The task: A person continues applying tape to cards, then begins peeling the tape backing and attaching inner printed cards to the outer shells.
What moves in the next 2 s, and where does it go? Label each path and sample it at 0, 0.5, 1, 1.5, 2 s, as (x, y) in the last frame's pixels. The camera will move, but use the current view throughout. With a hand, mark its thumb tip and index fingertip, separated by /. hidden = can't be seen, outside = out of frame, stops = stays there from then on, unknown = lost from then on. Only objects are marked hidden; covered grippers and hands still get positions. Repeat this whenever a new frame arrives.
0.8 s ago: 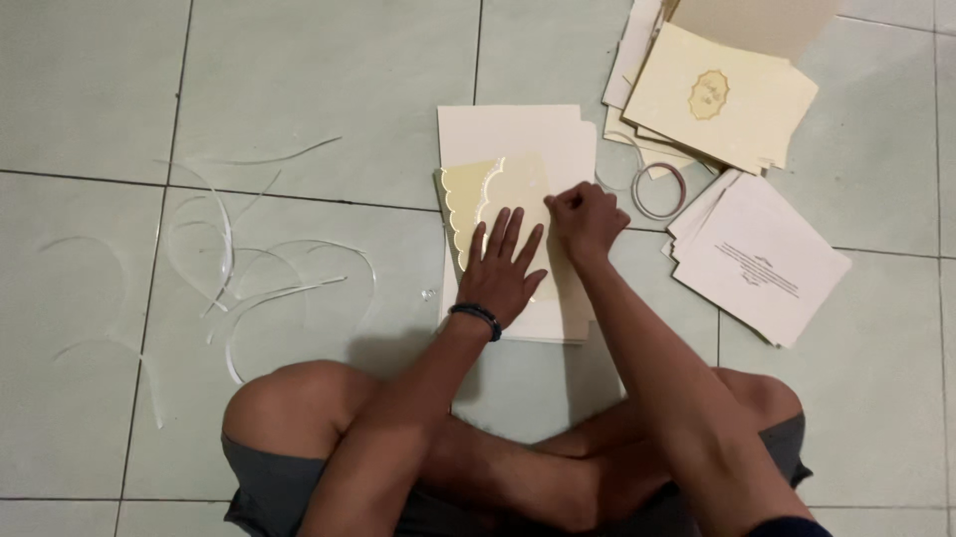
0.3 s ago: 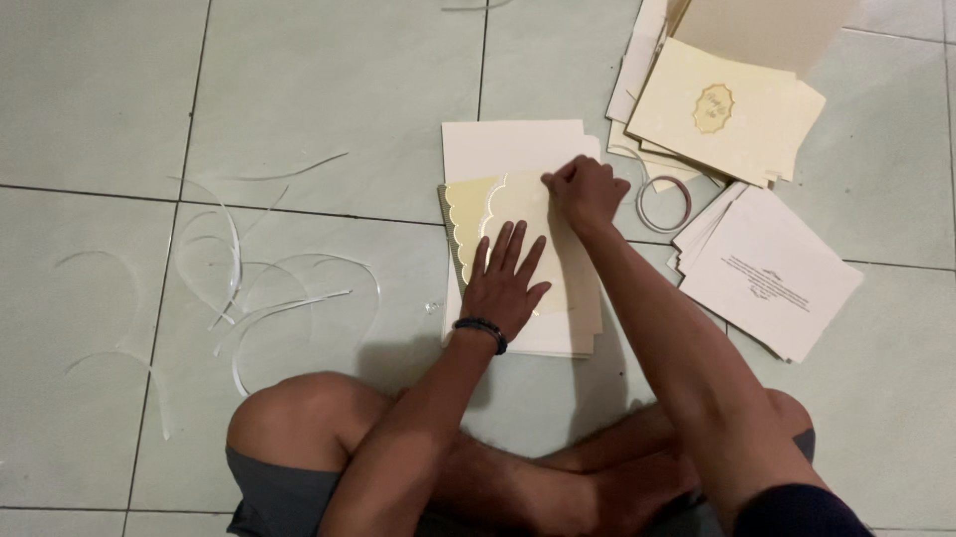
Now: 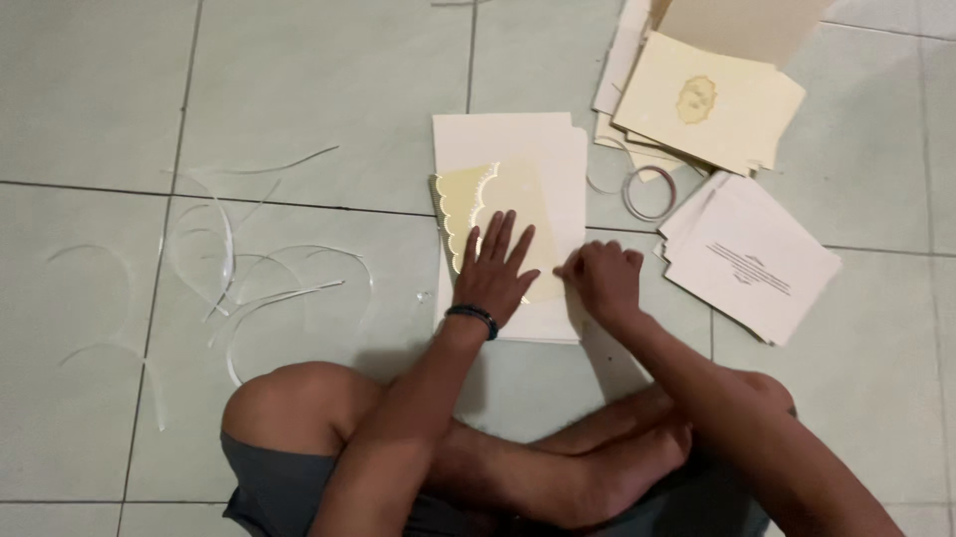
cream card cover with gold emblem and scalloped flap: (494, 234) (499, 239) (526, 200) (715, 90) (697, 103)
left hand: (541, 281)/(534, 237) (542, 328)/(529, 263) (440, 213)/(451, 197) (465, 232)/(461, 212) (458, 258)/(432, 233)
right hand: (562, 279)/(578, 279) (548, 301)/(557, 300) (544, 272)/(546, 259) (707, 151)/(709, 158) (584, 255)/(590, 237)

